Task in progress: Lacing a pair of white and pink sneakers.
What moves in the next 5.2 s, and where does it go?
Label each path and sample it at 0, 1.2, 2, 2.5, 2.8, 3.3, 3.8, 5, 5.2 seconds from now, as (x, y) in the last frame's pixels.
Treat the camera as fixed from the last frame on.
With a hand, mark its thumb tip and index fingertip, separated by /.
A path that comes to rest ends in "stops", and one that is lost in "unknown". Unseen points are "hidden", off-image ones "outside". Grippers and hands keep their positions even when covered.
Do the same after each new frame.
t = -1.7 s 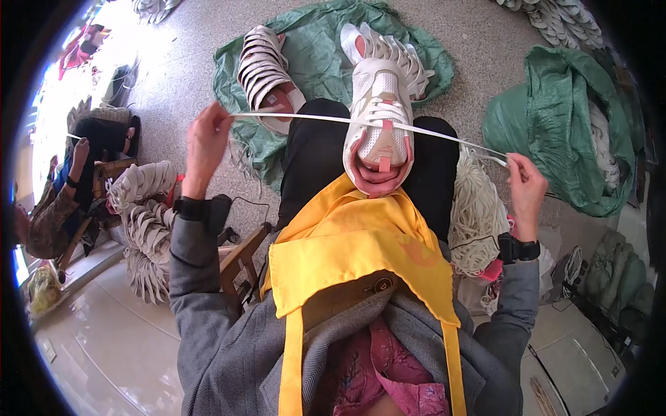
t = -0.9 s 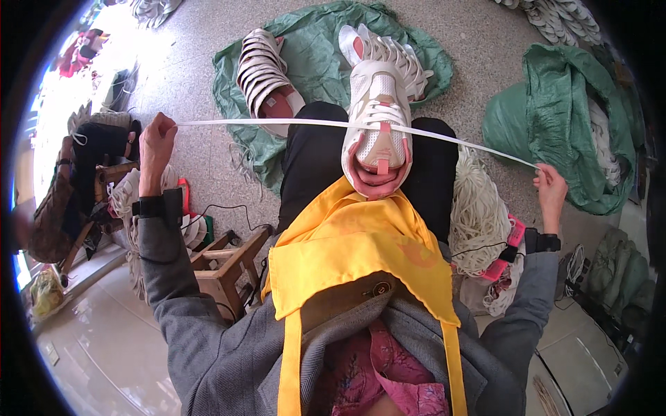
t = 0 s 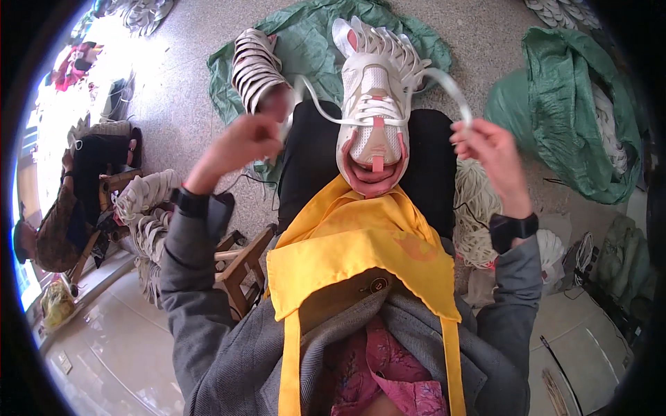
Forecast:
white flat shoelace: (375, 114) (375, 115) (379, 114) (380, 113) (379, 113) (377, 113) (377, 112) (368, 107) (363, 106)
left hand: (277, 146)/(273, 145) (331, 133)/(324, 132) (343, 119)/(335, 117) (354, 126)/(343, 122) (352, 125)/(337, 123) (351, 124)/(336, 117) (355, 136)/(346, 126) (356, 131)/(352, 121) (355, 130)/(349, 123)
right hand: (465, 129)/(455, 124) (414, 129)/(416, 123) (415, 128)/(421, 125) (411, 126)/(417, 124) (408, 129)/(416, 123) (409, 137)/(415, 122) (417, 134)/(413, 121) (385, 138)/(389, 133) (372, 126)/(377, 120)

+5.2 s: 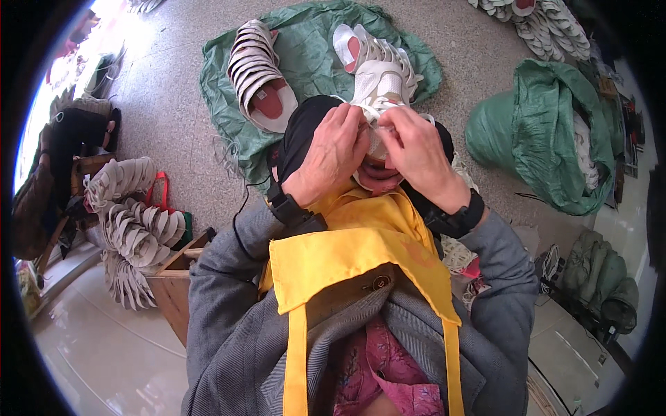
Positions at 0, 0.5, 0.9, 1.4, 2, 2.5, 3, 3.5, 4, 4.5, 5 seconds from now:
white flat shoelace: (377, 108) (372, 106) (379, 111) (390, 115) (417, 133) (414, 116) (393, 116) (415, 116) (389, 123) (384, 123) (382, 125)
left hand: (364, 130)/(360, 122) (361, 127)/(358, 120) (360, 128)/(358, 120) (361, 131)/(356, 124) (408, 139)/(411, 129) (388, 118)/(384, 123) (375, 142)/(372, 139) (392, 133)/(385, 128) (243, 115)/(247, 132) (350, 112)/(339, 100) (347, 112)/(340, 110)
right hand: (384, 127)/(388, 122) (376, 126)/(378, 123) (392, 143)/(395, 141) (463, 191)/(468, 189) (448, 133)/(443, 136) (475, 112)/(463, 122) (429, 99)/(421, 110) (470, 98)/(456, 105) (496, 170)/(495, 180) (448, 154)/(448, 148) (418, 126)/(414, 123)

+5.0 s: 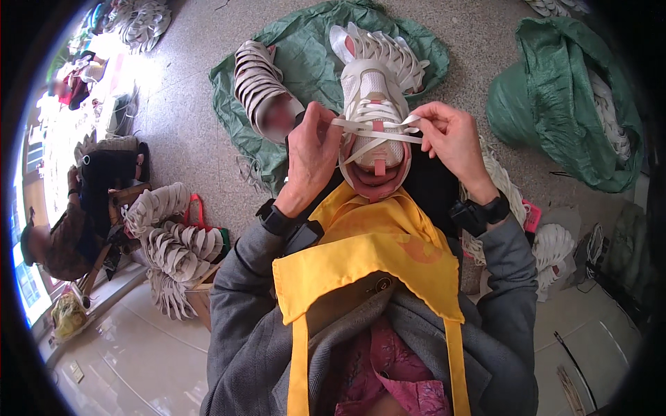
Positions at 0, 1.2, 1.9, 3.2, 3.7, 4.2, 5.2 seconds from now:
left hand: (336, 121)/(329, 120) (333, 150)/(324, 149) (331, 143)/(324, 141) (273, 151)/(267, 149) (245, 155)/(238, 155) (271, 143)/(267, 145) (325, 146)/(320, 145)
right hand: (414, 120)/(411, 118) (412, 135)/(421, 115) (416, 134)/(417, 124) (491, 165)/(489, 158) (493, 164)/(493, 160) (475, 136)/(467, 137) (411, 140)/(416, 135)

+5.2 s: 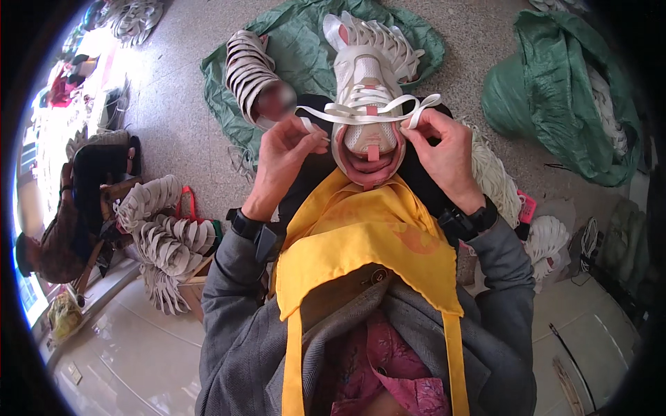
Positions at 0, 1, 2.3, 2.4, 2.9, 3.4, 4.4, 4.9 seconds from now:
white flat shoelace: (369, 111) (346, 110) (357, 108) (356, 107) (360, 111) (356, 114) (351, 114) (362, 113)
left hand: (319, 132)/(313, 132) (343, 119)/(336, 122) (345, 130)/(333, 128) (348, 135)/(335, 130) (340, 131)/(337, 123) (341, 129)/(339, 121) (345, 133)/(337, 127) (343, 118)/(335, 117)
right hand: (407, 127)/(412, 122) (420, 125)/(422, 121) (416, 129)/(431, 129) (417, 133)/(432, 128) (413, 135)/(412, 124) (388, 151)/(389, 146) (376, 143)/(379, 141) (398, 165)/(404, 168)

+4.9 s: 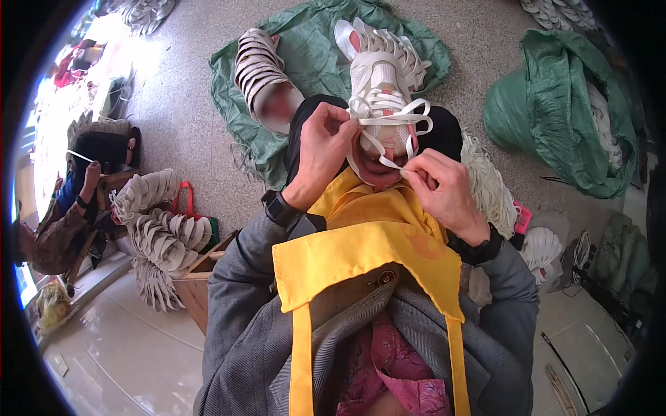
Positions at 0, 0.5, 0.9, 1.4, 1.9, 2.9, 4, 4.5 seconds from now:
white and pink sneaker upper: (380, 121) (380, 121) (380, 121) (379, 121) (376, 118) (364, 51) (355, 42) (386, 114)
white flat shoelace: (385, 114) (388, 117) (390, 115) (388, 113) (388, 113) (341, 63) (336, 29) (385, 97)
white and pink sneaker upper: hidden hidden hidden hidden hidden (390, 129) (541, 109) (493, 94)
left hand: (355, 121)/(346, 119) (341, 133)/(339, 127) (338, 113)/(328, 106) (365, 181)/(364, 167) (370, 181)/(377, 160) (342, 138)/(324, 103) (342, 96)/(323, 76) (372, 168)/(393, 156)
right hand: (407, 169)/(412, 171) (410, 176)/(416, 177) (415, 179)/(421, 181) (412, 148)/(420, 144) (398, 125)/(414, 130) (389, 163)/(388, 144) (571, 169)/(563, 157) (535, 152)/(527, 129)

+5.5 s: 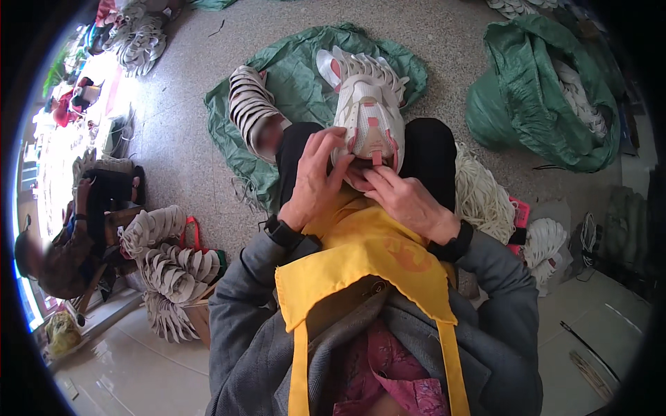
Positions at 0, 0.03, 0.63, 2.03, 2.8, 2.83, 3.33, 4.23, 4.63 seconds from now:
white and pink sneaker upper: (369, 127) (369, 127) (368, 128) (376, 128) (382, 129) (382, 128) (334, 125) stops
white flat shoelace: hidden hidden hidden (476, 182) (519, 102) (515, 98) (364, 149) (419, 138) (429, 146)
left hand: (346, 155)/(341, 143) (346, 157)/(342, 146) (362, 173)/(369, 158) (335, 170)/(344, 159) (345, 168)/(351, 157) (346, 169)/(352, 157) (383, 148)/(381, 137) (331, 141)/(325, 164) (373, 155)/(366, 163)
right hand: (372, 193)/(367, 174) (372, 194)/(365, 176) (367, 195)/(358, 180) (470, 174)/(474, 177) (531, 106)/(520, 101) (526, 101)/(515, 97) (369, 164)/(368, 160) (501, 135)/(497, 140) (497, 136)/(498, 130)

